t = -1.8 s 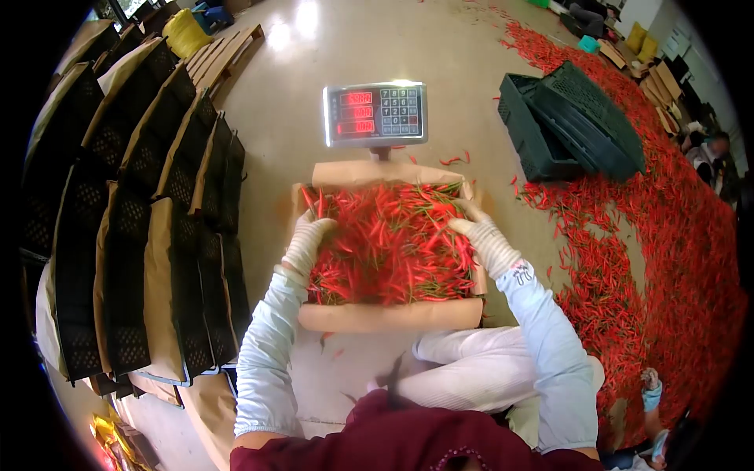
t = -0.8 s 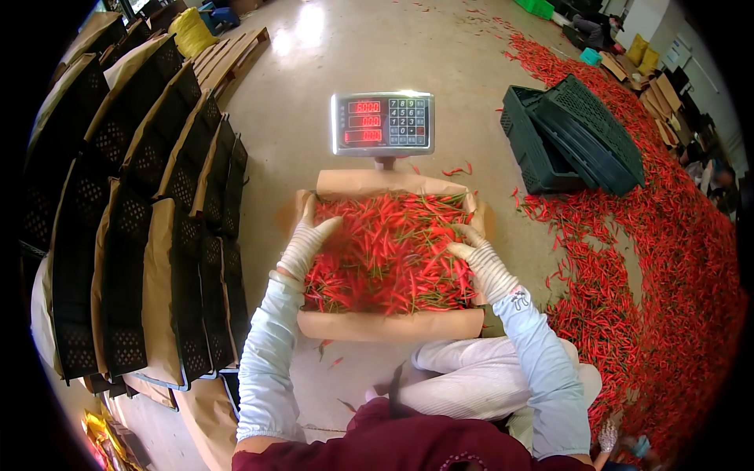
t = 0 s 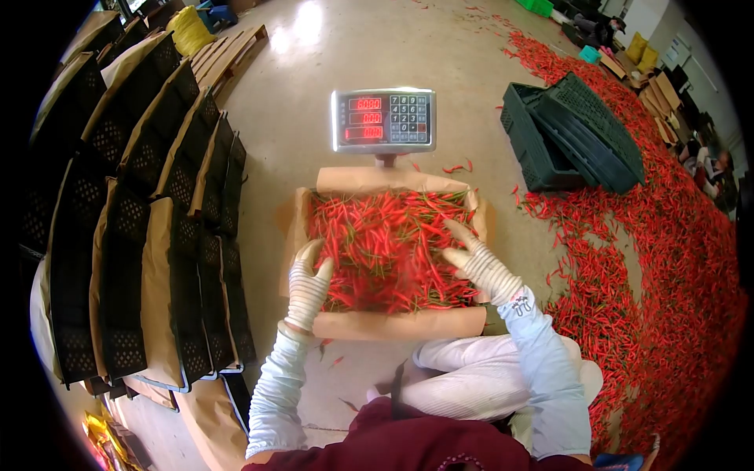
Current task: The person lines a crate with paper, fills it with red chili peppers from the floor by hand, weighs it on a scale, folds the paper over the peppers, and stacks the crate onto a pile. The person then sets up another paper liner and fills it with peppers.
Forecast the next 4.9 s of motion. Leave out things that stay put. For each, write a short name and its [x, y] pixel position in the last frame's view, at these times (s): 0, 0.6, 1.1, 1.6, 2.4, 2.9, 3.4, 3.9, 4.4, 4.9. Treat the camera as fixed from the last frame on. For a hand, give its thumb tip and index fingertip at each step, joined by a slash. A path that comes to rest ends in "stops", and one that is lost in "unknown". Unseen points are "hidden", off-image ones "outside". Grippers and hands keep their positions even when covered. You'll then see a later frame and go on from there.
large handful of red chili peppers: hidden hidden hidden hidden [571, 326] [616, 319] [504, 226] [470, 202] [497, 212] [508, 219]
left hand: [328, 261]/[323, 245] [408, 270]/[411, 244] [418, 285]/[421, 266] [601, 341]/[597, 340] [587, 370]/[599, 365] [535, 367]/[548, 362] [419, 365]/[429, 358] [395, 359]/[403, 351] stops
right hand: [453, 253]/[454, 226] [559, 268]/[553, 255] [619, 321]/[616, 309] [532, 362]/[546, 345] [559, 336]/[570, 321] [634, 319]/[636, 308] [491, 217]/[495, 191] [469, 201]/[476, 186] [500, 207]/[496, 199] [514, 209]/[506, 202]

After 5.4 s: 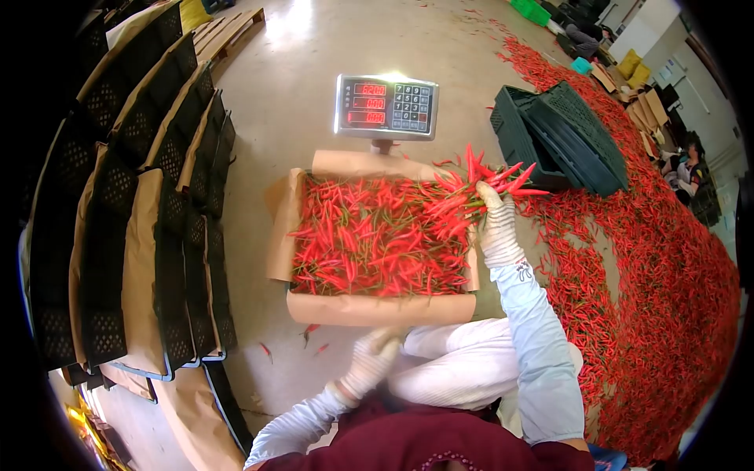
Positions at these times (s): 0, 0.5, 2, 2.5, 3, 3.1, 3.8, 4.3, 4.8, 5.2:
large handful of red chili peppers: [477, 192] [499, 186] [538, 177] [589, 295] hidden hidden hidden hidden hidden hidden
left hand: [394, 340]/[402, 334] [399, 339]/[406, 333] [396, 341]/[405, 334] [403, 342]/[411, 336] [363, 292]/[364, 276] [372, 273]/[369, 250] [339, 269]/[338, 253] [335, 266]/[331, 259] [318, 267]/[310, 258] [326, 215]/[326, 190]
right hand: [484, 183]/[482, 178] [495, 187]/[486, 179] [541, 182]/[540, 160] [584, 305]/[590, 297] [504, 266]/[502, 241] [447, 261]/[442, 230] [436, 278]/[436, 262] [409, 274]/[400, 250] [368, 257]/[355, 234] [357, 224]/[355, 202]

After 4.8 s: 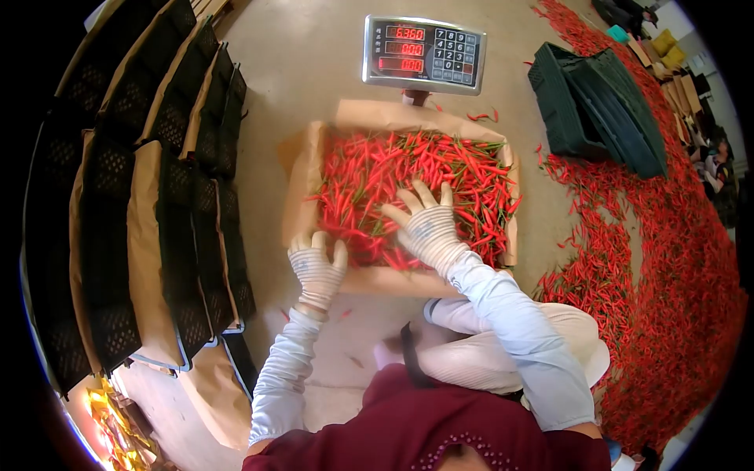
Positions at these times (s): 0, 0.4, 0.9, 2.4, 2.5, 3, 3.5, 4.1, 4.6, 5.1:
brown paper liner: [406, 200] [406, 200] [406, 200] [406, 200] [406, 200] [406, 200] [431, 210] [419, 212] stops
small bunch of red chili peppers: hidden hidden hidden hidden hidden hidden hidden [440, 177] [440, 174] [447, 194]
left hand: [344, 241]/[334, 231] [350, 177]/[351, 148] [348, 175]/[345, 151] [350, 190]/[344, 168] [309, 218]/[306, 210] [302, 215]/[310, 214] [289, 240]/[301, 233] [308, 298]/[311, 296] stops
right hand: [401, 227]/[386, 202] [388, 189]/[385, 162] [411, 218]/[409, 184] [533, 203]/[536, 190] [544, 209]/[542, 207] [502, 263]/[506, 265] [594, 213]/[591, 209] [452, 198]/[443, 176] [448, 192]/[433, 169] [459, 187]/[458, 181]

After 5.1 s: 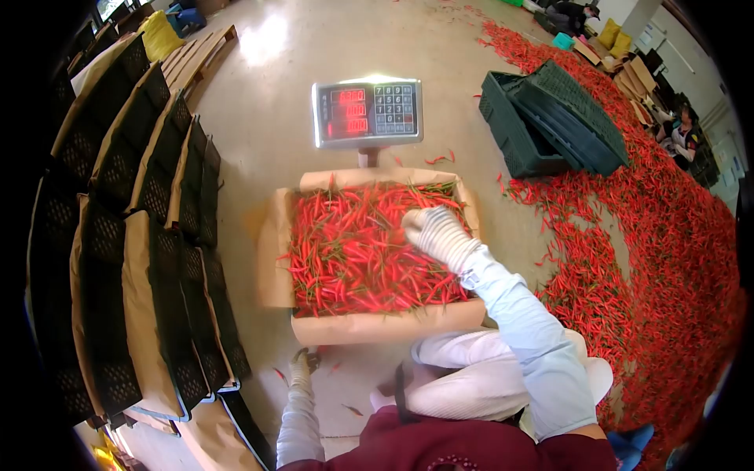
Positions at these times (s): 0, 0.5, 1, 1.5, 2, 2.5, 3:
brown paper liner: [376, 256] [376, 256] [376, 256] [388, 249] [387, 240] stops
small bunch of red chili peppers: [403, 232] [471, 230] hidden hidden hidden hidden hidden
left hand: [302, 346]/[305, 344] [303, 338]/[306, 337] [277, 301]/[277, 296] [282, 265]/[278, 260] [283, 259]/[279, 252] [300, 192]/[296, 176] [350, 202]/[346, 182]
right hand: [412, 223]/[411, 219] [512, 225]/[508, 223] [557, 279]/[558, 277] [468, 270]/[471, 266] [482, 210]/[479, 199] [428, 243]/[423, 212] [422, 249]/[416, 218]

